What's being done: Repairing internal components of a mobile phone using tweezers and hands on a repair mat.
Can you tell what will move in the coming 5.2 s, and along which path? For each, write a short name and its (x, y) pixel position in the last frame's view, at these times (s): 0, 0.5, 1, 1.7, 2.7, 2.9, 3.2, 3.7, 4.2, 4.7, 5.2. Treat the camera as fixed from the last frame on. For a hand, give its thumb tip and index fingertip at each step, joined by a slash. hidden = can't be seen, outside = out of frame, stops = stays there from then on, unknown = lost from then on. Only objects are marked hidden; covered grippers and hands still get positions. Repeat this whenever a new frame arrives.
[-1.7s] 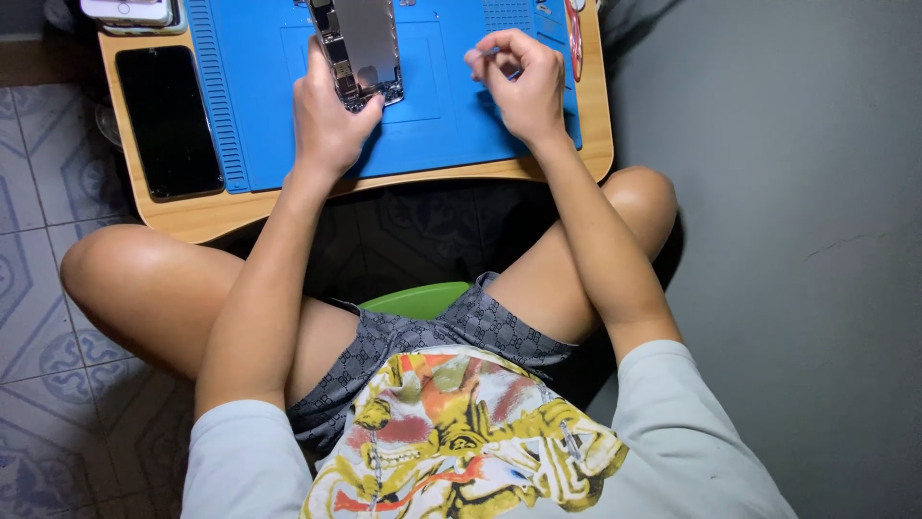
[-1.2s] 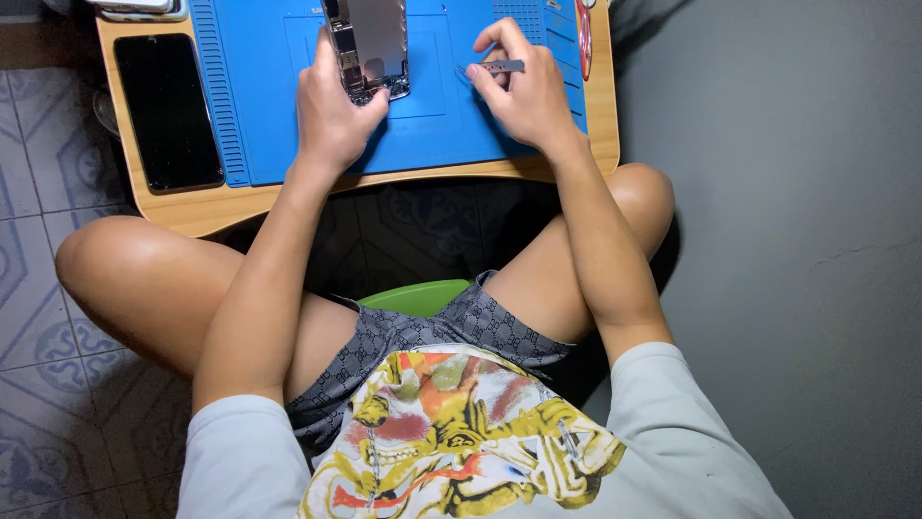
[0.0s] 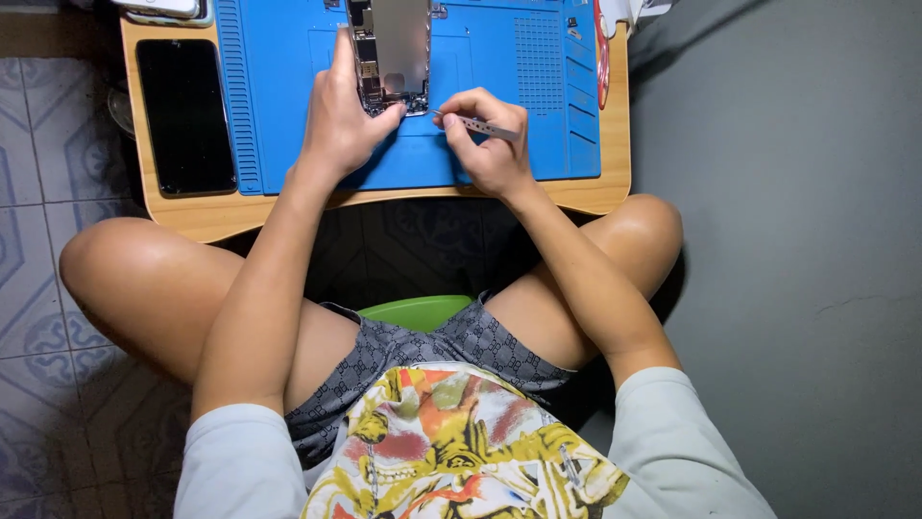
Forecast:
opened phone with exposed internals: (390, 43) (393, 46) (395, 46) (394, 51) (394, 46) (394, 48) (393, 43) (324, 23) (203, 14) (213, 2) (224, 2)
metal tweezers: (478, 125) (458, 118) (457, 118) (458, 116) (457, 116) (456, 116) (465, 118) (485, 89) (437, 60) (356, 18) (381, 24)
left hand: (405, 104)/(358, 23) (404, 101)/(368, 30) (405, 102)/(365, 31) (405, 101)/(363, 26) (408, 101)/(359, 25) (408, 100)/(355, 23) (409, 100)/(359, 32) (362, 62)/outside (246, 19)/outside (265, 28)/outside (277, 35)/outside
right hand: (449, 112)/(442, 113) (432, 112)/(426, 107) (431, 113)/(423, 106) (431, 112)/(423, 106) (430, 112)/(422, 107) (430, 111)/(422, 107) (439, 108)/(430, 109) (461, 81)/(459, 60) (412, 60)/(406, 65) (329, 14)/(333, 25) (359, 23)/(360, 31)

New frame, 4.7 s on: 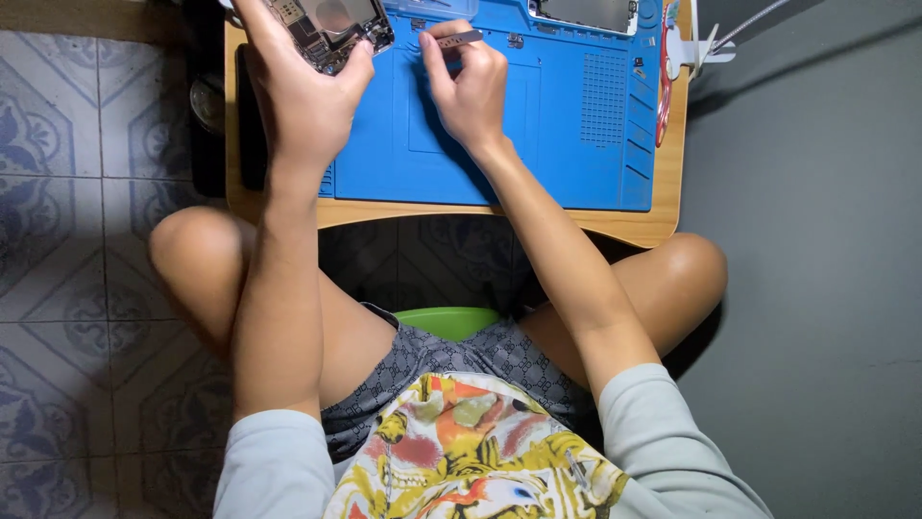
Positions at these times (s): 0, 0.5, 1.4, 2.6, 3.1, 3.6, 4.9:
opened phone with exposed internals: (324, 17) (331, 17) (341, 23) (351, 28) stops
metal tweezers: (448, 42) (467, 48) (480, 49) (474, 58) stops
left hand: (363, 43)/outside (371, 50)/outside (379, 55)/outside (386, 60)/(316, 0) (384, 59)/(315, 5) (385, 59)/(321, 9) (387, 61)/outside
right hand: (426, 37)/(424, 46) (448, 46)/(445, 53) (455, 46)/(452, 58) (455, 52)/(452, 58) stops

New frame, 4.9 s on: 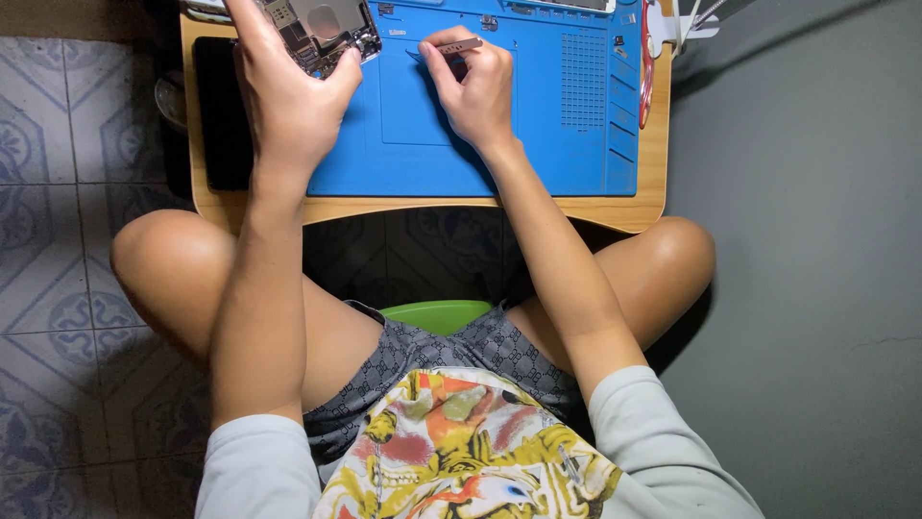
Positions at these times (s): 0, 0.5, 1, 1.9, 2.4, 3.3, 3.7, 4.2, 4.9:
metal tweezers: (448, 48) (449, 45) (447, 39) (439, 30) (437, 34) (440, 38) (437, 37) (408, 28) (406, 27)
left hand: (351, 50)/outside (354, 51)/outside (354, 49)/outside (352, 51)/outside (353, 50)/outside (355, 50)/(287, 2) (354, 48)/(286, 4) (333, 39)/outside (336, 42)/outside
right hand: (424, 44)/(425, 50) (426, 41)/(426, 50) (425, 36)/(423, 43) (421, 28)/(415, 25) (417, 31)/(412, 27) (419, 33)/(415, 35) (415, 33)/(411, 34) (383, 24)/(387, 34) (381, 23)/(382, 30)

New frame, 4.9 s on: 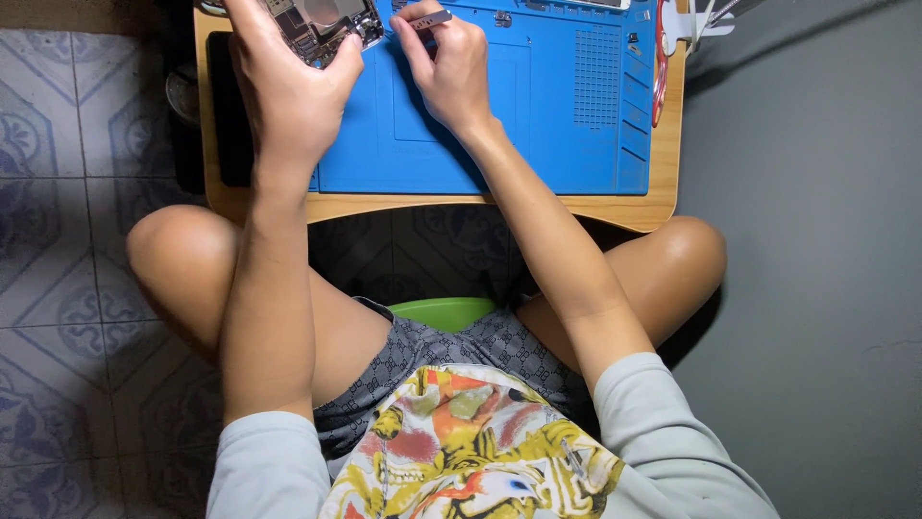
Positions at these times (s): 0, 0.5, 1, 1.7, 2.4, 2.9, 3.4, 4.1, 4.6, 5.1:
opened phone with exposed internals: (316, 12) (447, 33) (450, 29) (451, 37) (453, 25) (454, 29) stops
metal tweezers: (419, 23) (573, 83) (563, 124) (553, 125) (514, 131) stops
left hand: (350, 38)/outside (465, 98)/(403, 16) (464, 88)/(423, 26) (466, 86)/(427, 21) (464, 88)/(430, 23) (461, 88)/(417, 11) (459, 89)/(419, 17) (459, 91)/(416, 12) stops
right hand: (395, 20)/(395, 26) (545, 74)/(540, 82) (544, 120)/(542, 120) (537, 120)/(526, 112) (498, 121)/(493, 109) (497, 116)/(491, 106) stops

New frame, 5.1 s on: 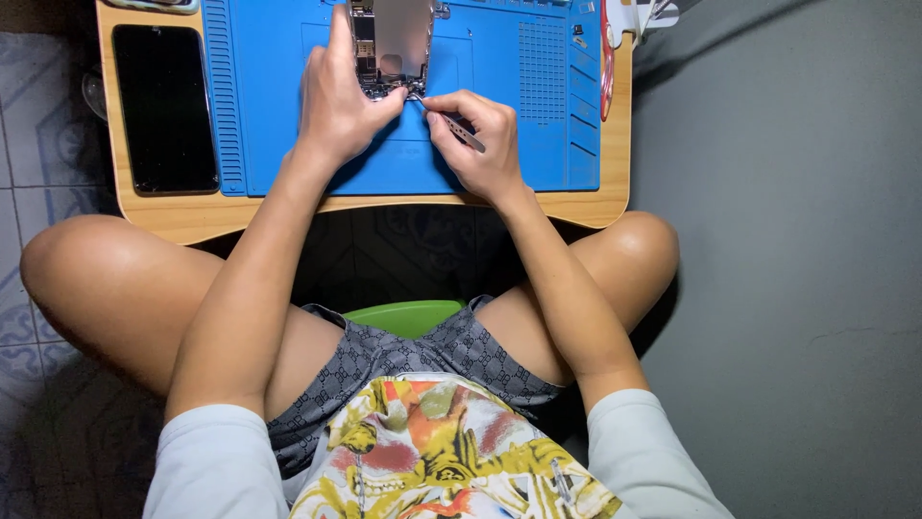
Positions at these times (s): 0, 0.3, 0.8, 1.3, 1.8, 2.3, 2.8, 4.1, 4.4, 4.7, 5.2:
metal tweezers: (451, 124) (473, 126) (526, 93) (523, 101) (521, 107) (510, 114) (498, 117) (497, 119) (501, 112) (497, 117) (493, 127)
left hand: (404, 88)/(344, 2) (405, 88)/outside (404, 86)/(351, 5) (403, 87)/(360, 17) (403, 87)/(356, 15) (404, 86)/outside (404, 85)/outside (404, 87)/(356, 16) (403, 87)/(356, 13) (404, 87)/(346, 1) (404, 87)/(355, 12)
right hand: (430, 113)/(424, 106) (454, 108)/(444, 101) (503, 94)/(500, 79) (502, 95)/(496, 97) (499, 104)/(506, 99) (489, 111)/(493, 114) (476, 114)/(478, 119) (479, 111)/(470, 101) (488, 104)/(477, 89) (479, 111)/(475, 108) (469, 123)/(468, 122)

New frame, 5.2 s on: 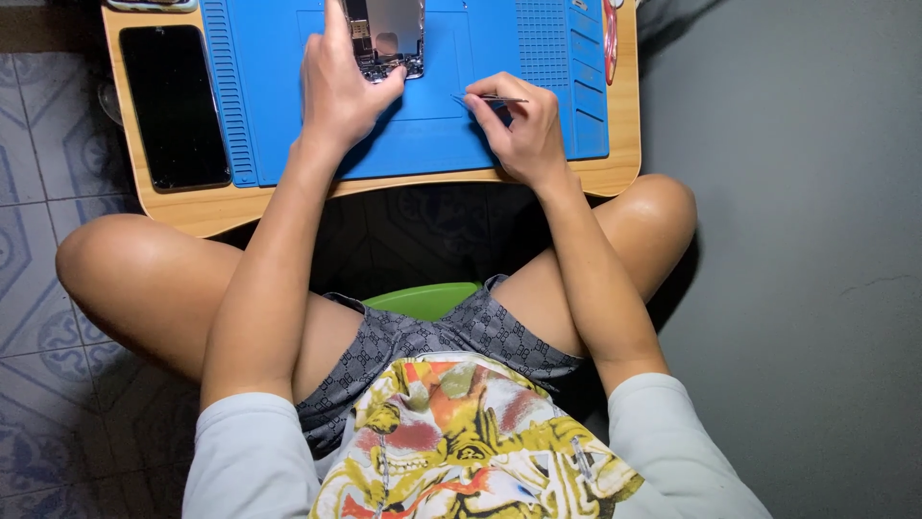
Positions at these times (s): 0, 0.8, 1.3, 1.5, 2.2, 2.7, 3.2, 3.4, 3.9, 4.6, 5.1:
metal tweezers: (493, 98) (492, 97) (493, 97) (492, 97) (493, 97) (492, 99) (490, 99) (489, 99) (484, 113) (472, 121) (470, 121)
left hand: (403, 67)/outside (402, 68)/(357, 16) stops
right hand: (468, 96)/(468, 95) (469, 94)/(466, 96) (468, 93)/(467, 95) (468, 94)/(467, 96) (468, 94)/(466, 96) (468, 95)/(466, 96) (465, 97)/(463, 96) (465, 97)/(463, 96) (456, 112)/(455, 117) (444, 126)/(446, 126) (442, 125)/(446, 125)

